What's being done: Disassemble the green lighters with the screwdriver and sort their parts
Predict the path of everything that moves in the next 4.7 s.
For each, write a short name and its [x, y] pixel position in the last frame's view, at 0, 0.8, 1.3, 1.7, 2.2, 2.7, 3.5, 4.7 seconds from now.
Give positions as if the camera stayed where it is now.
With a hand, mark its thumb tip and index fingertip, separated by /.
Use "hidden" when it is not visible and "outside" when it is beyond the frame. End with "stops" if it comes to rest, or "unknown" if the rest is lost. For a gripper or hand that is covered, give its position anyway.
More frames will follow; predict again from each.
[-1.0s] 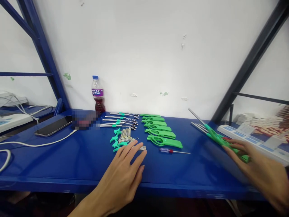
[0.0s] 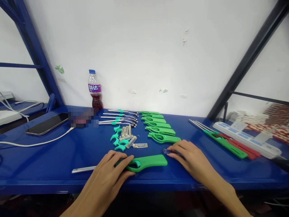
screwdriver with clear purple and red handle: [169, 152] [172, 146] [170, 146] [173, 148] [174, 144] [174, 147] [172, 148] [174, 149]
right hand: [170, 153]/[168, 150] [174, 146]/[177, 131] [173, 144]/[173, 134] [176, 143]/[177, 138] [175, 143]/[179, 132] [171, 148]/[180, 135] [170, 150]/[184, 139] [169, 151]/[185, 138]

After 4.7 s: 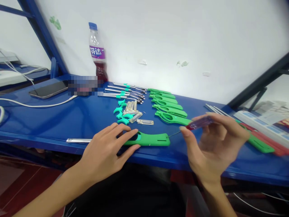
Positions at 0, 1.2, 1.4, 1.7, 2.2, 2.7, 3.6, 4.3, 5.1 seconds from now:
screwdriver with clear purple and red handle: [190, 127] [194, 133] [194, 129] [195, 126] [194, 129] [193, 133] [191, 130] stops
right hand: [180, 130]/[214, 114] [182, 134]/[219, 120] [186, 133]/[217, 114] [186, 129]/[219, 109] [186, 132]/[220, 114] [184, 135]/[220, 126] [182, 134]/[220, 122] [178, 135]/[221, 123] [180, 134]/[224, 124]

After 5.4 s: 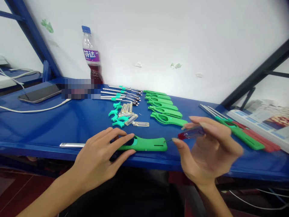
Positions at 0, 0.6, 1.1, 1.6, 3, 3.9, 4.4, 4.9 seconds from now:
screwdriver with clear purple and red handle: [182, 136] [181, 133] [182, 132] [183, 132] [182, 131] [173, 140] [172, 142] [166, 140]
right hand: [173, 136]/[209, 124] [176, 136]/[209, 129] [175, 134]/[207, 124] [174, 135]/[210, 125] [176, 135]/[211, 121] [158, 134]/[177, 149] [164, 140]/[170, 150] [163, 140]/[169, 147]

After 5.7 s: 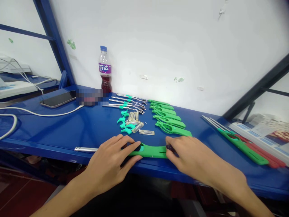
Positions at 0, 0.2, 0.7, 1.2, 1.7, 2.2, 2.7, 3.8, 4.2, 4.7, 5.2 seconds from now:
screwdriver with clear purple and red handle: [171, 148] [171, 147] [169, 146] [176, 149] [177, 147] [177, 146] [180, 142] [180, 142] [188, 137] [152, 120] [164, 125]
tiny screw: hidden hidden hidden hidden hidden hidden hidden [168, 147] [171, 143] [146, 124] [147, 127]
right hand: [168, 147]/[172, 153] [166, 143]/[171, 152] [167, 146]/[170, 153] [171, 148]/[174, 154] [171, 148]/[172, 151] [171, 148]/[171, 151] [170, 144]/[173, 148] [168, 146]/[169, 149] [170, 137]/[172, 140] [147, 122]/[147, 124] [155, 128]/[154, 126]

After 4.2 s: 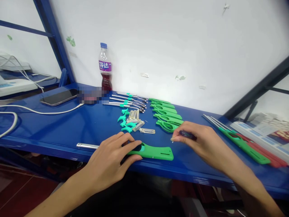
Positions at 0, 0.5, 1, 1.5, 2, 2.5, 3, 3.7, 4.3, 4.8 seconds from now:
green utility lighter: [143, 151] [143, 150] [143, 150] [145, 150] [150, 153] [146, 153] [149, 149] [145, 152] stops
screwdriver with clear purple and red handle: [189, 136] [152, 119] [164, 124] [186, 141] [189, 141] stops
tiny screw: [172, 142] [147, 123] [147, 126] stops
left hand: [139, 154]/[142, 144] [139, 154]/[142, 143] [139, 154]/[142, 143] [140, 154]/[143, 144] [122, 156]/[142, 149] [123, 152]/[139, 147] [128, 146]/[137, 142] [133, 145]/[136, 147] stops
right hand: [171, 136]/[173, 139] [148, 121]/[148, 123] [156, 127]/[155, 125] [179, 143]/[173, 137] [172, 159]/[166, 162] [171, 162]/[163, 153] [175, 155]/[166, 147] [147, 159]/[151, 150] [138, 161]/[148, 150] [141, 153]/[151, 151]

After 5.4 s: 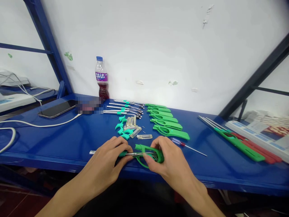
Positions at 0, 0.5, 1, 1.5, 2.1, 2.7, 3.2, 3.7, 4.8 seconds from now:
green utility lighter: [141, 158] [144, 159] [147, 158] [150, 158] [150, 158] [161, 161] [159, 162] [158, 161] [162, 160]
green lighter casing half: [151, 152] [193, 130] [211, 146] [216, 147] stops
teal lighter trigger: hidden [149, 159] [149, 159] [150, 158] [140, 141] [137, 141] [134, 140] stops
clear fuel tank: hidden [168, 158] [168, 158] [169, 157] [171, 157] [174, 152] [175, 153] [176, 154] [177, 151]
left hand: [130, 153]/[132, 155] [130, 152]/[133, 154] [139, 153]/[144, 155] [144, 149]/[144, 156] [140, 137]/[139, 139] [161, 152]/[165, 151] [156, 150]/[162, 153] [151, 148]/[162, 154] [161, 150]/[164, 150]
right hand: [144, 155]/[152, 154] [191, 134]/[191, 133] [201, 142]/[201, 138] [168, 160]/[162, 156] [168, 157]/[165, 156] [174, 153]/[169, 152] [174, 155]/[170, 151] [175, 155]/[169, 153] [177, 154]/[172, 150]

